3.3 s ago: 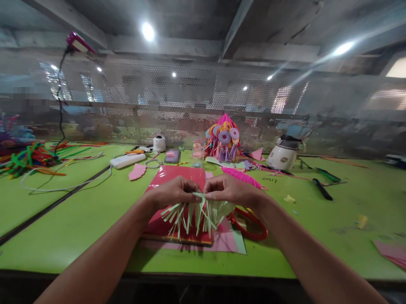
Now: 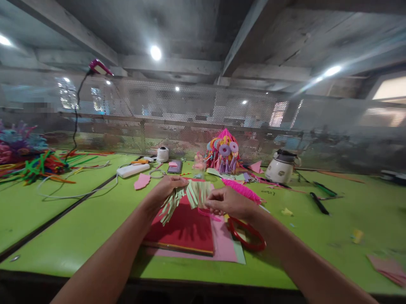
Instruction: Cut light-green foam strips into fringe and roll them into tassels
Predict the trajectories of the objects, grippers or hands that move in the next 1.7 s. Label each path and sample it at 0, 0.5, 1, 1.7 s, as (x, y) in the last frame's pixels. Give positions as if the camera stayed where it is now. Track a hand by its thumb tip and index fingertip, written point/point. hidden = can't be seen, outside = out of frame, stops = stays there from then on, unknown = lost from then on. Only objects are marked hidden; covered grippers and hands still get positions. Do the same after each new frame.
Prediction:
light-green fringed foam strip: (191, 194) (193, 195) (194, 192) (191, 185)
large red-handled scissors: (236, 225) (235, 217) (236, 215) (279, 222)
left hand: (190, 182)/(185, 188) (191, 183)/(188, 188) (190, 182)/(188, 185) (188, 174)/(185, 181)
right hand: (206, 203)/(213, 210) (248, 225)/(234, 208) (249, 227)/(235, 209) (263, 229)/(253, 213)

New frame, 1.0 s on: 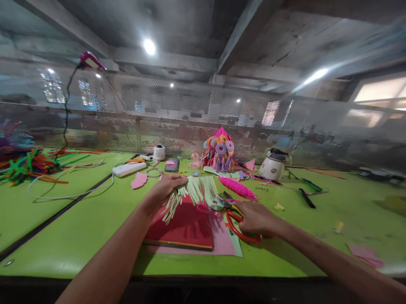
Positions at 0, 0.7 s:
large red-handled scissors: (233, 212) (274, 218)
right hand: (245, 222)/(232, 206) (260, 225)/(249, 210)

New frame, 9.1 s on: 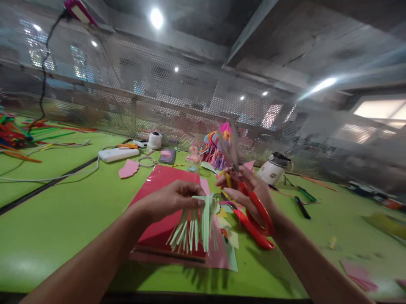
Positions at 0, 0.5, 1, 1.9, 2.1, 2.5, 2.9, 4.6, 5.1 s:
light-green fringed foam strip: (195, 221) (206, 212) (205, 206) (193, 187) (201, 192) (194, 208) (205, 219) (202, 201) (205, 202)
large red-handled scissors: (243, 186) (224, 193) (218, 192) (237, 189) (243, 194) (231, 194) (223, 194) (265, 271) (254, 263)
left hand: (207, 203)/(205, 207) (203, 187)/(205, 187) (208, 187)/(206, 198) (188, 172)/(190, 177) (194, 177)/(194, 180) (202, 190)/(201, 190) (204, 204)/(209, 190) (206, 193)/(206, 193) (205, 201)/(203, 204)
right hand: (226, 189)/(227, 174) (213, 200)/(210, 183) (207, 196)/(206, 179) (216, 182)/(222, 172) (226, 184)/(229, 174) (211, 193)/(210, 172) (209, 203)/(201, 186) (265, 297)/(252, 265) (249, 282)/(238, 255)

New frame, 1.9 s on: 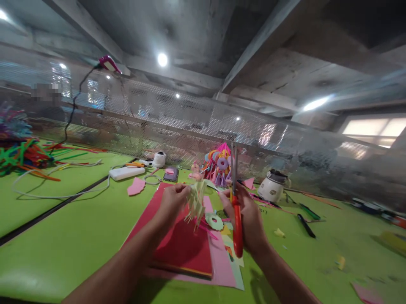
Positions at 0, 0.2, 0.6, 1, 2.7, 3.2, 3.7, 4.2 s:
light-green fringed foam strip: (197, 203) (204, 206) (199, 221) (209, 232) (206, 215) (208, 216) (205, 209) (203, 206)
large red-handled scissors: (236, 203) (241, 208) (231, 207) (224, 208) (268, 283) (257, 277) (255, 270) hidden
left hand: (192, 188)/(194, 193) (198, 192)/(198, 195) (205, 204)/(204, 204) (208, 218)/(212, 205) (209, 207)/(209, 208) (209, 215)/(206, 218) (208, 203)/(209, 203) (206, 199)/(206, 201)
right hand: (218, 196)/(222, 187) (226, 199)/(228, 190) (213, 207)/(212, 187) (212, 216)/(204, 200) outside/(255, 280) (254, 296)/(242, 270) (251, 287)/(242, 273) unknown

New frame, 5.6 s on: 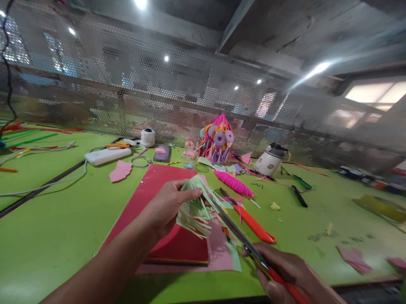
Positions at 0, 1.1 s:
right hand: (261, 281)/(244, 262) (255, 275)/(239, 257)

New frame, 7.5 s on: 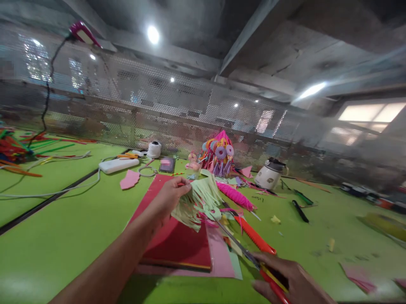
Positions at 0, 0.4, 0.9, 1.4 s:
light-green fringed foam strip: (199, 198) (199, 207) (199, 229) (199, 233)
large red-handled scissors: (258, 265) (237, 252) (239, 256) (239, 256)
left hand: (196, 184)/(191, 187) (198, 189)/(193, 191) (207, 208)/(204, 210) (207, 212)/(204, 217)
right hand: (252, 278)/(245, 257) (240, 251)/(229, 234) (205, 214)/(206, 216) (208, 217)/(209, 222)

